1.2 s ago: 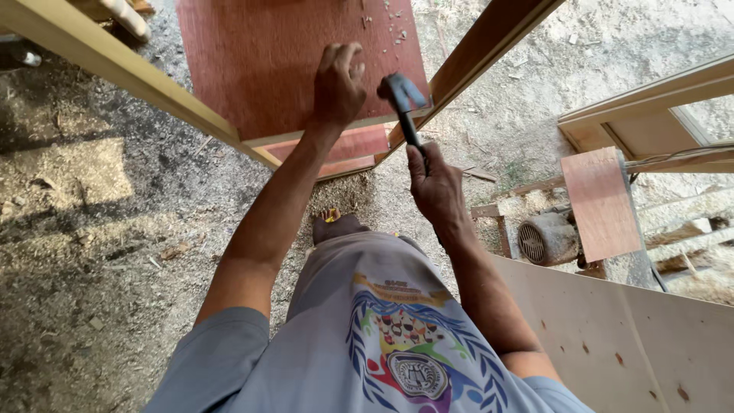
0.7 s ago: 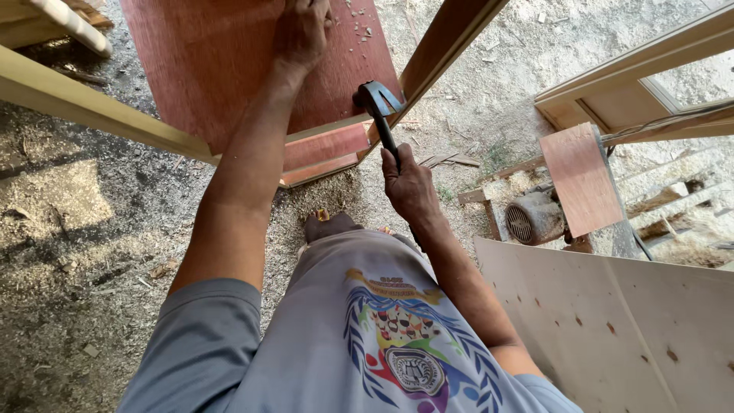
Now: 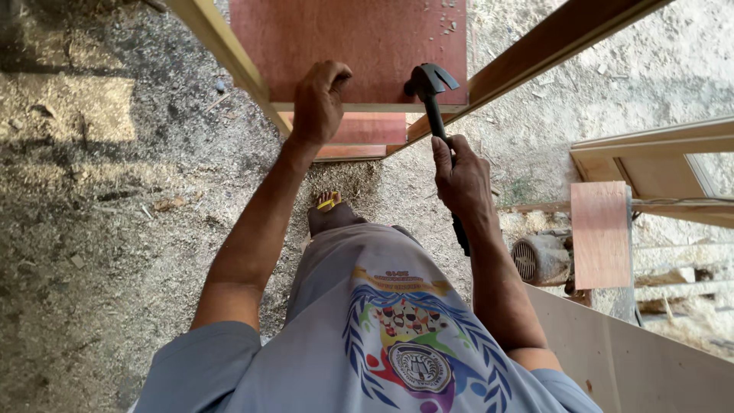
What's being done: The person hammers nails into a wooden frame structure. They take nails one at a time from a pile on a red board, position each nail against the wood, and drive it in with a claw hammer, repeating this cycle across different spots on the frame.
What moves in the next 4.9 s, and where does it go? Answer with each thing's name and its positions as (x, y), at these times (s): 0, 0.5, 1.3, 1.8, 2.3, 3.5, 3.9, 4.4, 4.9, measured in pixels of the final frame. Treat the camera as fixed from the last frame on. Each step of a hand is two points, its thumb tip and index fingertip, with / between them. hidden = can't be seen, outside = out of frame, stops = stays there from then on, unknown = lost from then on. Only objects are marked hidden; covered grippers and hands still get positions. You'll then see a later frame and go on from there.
black claw hammer: (436, 118) (424, 107) (391, 122) (386, 121) (394, 112) (432, 120) (439, 115) (386, 108) (367, 111)
left hand: (343, 74)/(347, 76) (360, 90)/(360, 91) (358, 94)/(357, 96) (351, 105)/(343, 88) (348, 102)/(343, 88) outside (322, 59)/(326, 53) (316, 92)/(318, 91) (321, 95)/(322, 89)
right hand: (436, 142)/(439, 151) (427, 139)/(428, 143) (396, 141)/(398, 149) (389, 143)/(393, 150) (398, 138)/(402, 142) (426, 145)/(432, 154) (434, 138)/(437, 153) (393, 131)/(402, 138) (369, 133)/(380, 136)

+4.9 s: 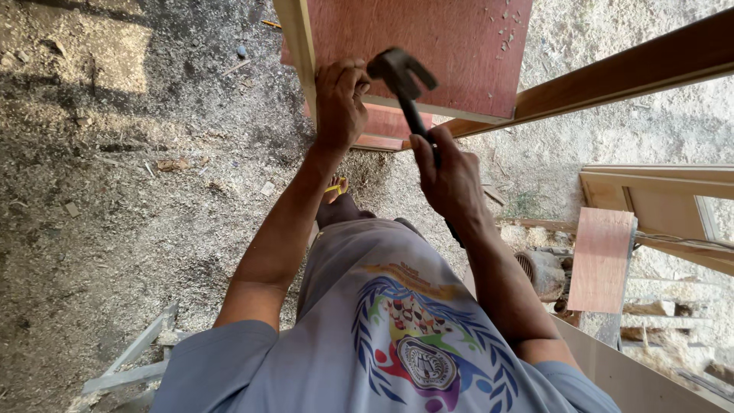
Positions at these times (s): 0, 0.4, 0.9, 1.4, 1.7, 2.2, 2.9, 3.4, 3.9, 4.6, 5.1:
black claw hammer: (413, 114) (433, 100) (441, 99) (403, 113) (416, 112) (409, 116) (407, 147) (531, 202) (610, 170) outside outside
left hand: (361, 85)/(363, 80) (364, 85)/(366, 84) (356, 88)/(355, 57) (355, 87)/(353, 55) (353, 85)/(352, 58) (326, 97)/(297, 84) (319, 85)/(298, 70) (504, 164)/(502, 161) (574, 147)/(576, 142) outside outside
right hand: (413, 137)/(421, 141) (427, 136)/(433, 141) (431, 137)/(434, 144) (405, 134)/(412, 139) (414, 141)/(420, 140) (408, 139)/(413, 145) (411, 166)/(417, 168) (524, 222)/(514, 221) (604, 188)/(584, 191) outside/(597, 17) outside

